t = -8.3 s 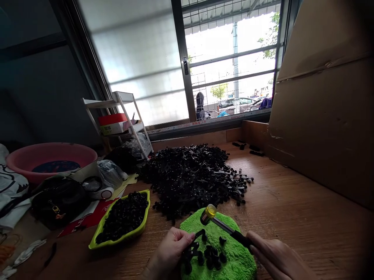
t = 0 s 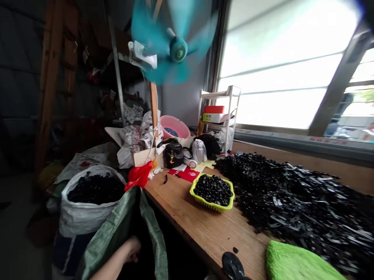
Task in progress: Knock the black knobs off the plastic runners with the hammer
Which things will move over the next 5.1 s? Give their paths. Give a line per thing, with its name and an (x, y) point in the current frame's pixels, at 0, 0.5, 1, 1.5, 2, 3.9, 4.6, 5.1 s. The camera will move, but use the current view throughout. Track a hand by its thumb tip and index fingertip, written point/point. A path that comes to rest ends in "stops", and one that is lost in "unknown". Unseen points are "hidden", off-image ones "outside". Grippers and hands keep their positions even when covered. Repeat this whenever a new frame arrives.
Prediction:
black plastic runner with knobs: hidden hidden hidden hidden hidden (272, 248) (321, 279) outside

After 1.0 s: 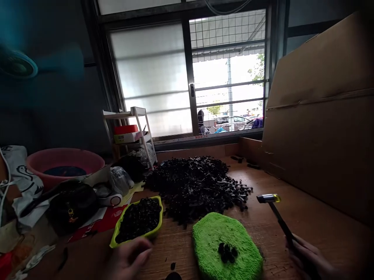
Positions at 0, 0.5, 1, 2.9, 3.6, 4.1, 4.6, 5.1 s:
small hammer with yellow tip: (280, 220) (283, 221) (283, 220) (283, 222) (284, 222) (264, 225) (248, 238) (258, 230)
black plastic runner with knobs: hidden hidden hidden (191, 238) (215, 233) (216, 234) (215, 232) (212, 230)
left hand: (150, 249)/(150, 255) (189, 212)/(196, 207) (177, 206)/(176, 204) (197, 232)/(193, 232) (216, 231)/(212, 231) (218, 232)/(213, 230) (219, 233)/(211, 231) (215, 227)/(208, 229)
right hand: (290, 237)/(286, 245) (291, 235)/(288, 243) (290, 233)/(287, 241) (292, 236)/(292, 246) (292, 236)/(291, 244) (283, 240)/(273, 240) (267, 249)/(263, 255) (273, 243)/(261, 252)

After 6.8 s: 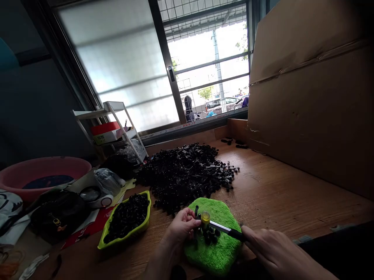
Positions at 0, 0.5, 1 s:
small hammer with yellow tip: (225, 229) (224, 231) (239, 224)
left hand: (204, 221)/(196, 219) (204, 219)/(195, 219) (193, 221)/(187, 215)
right hand: (248, 243)/(244, 248) (246, 245)/(243, 253) (255, 239)/(249, 247)

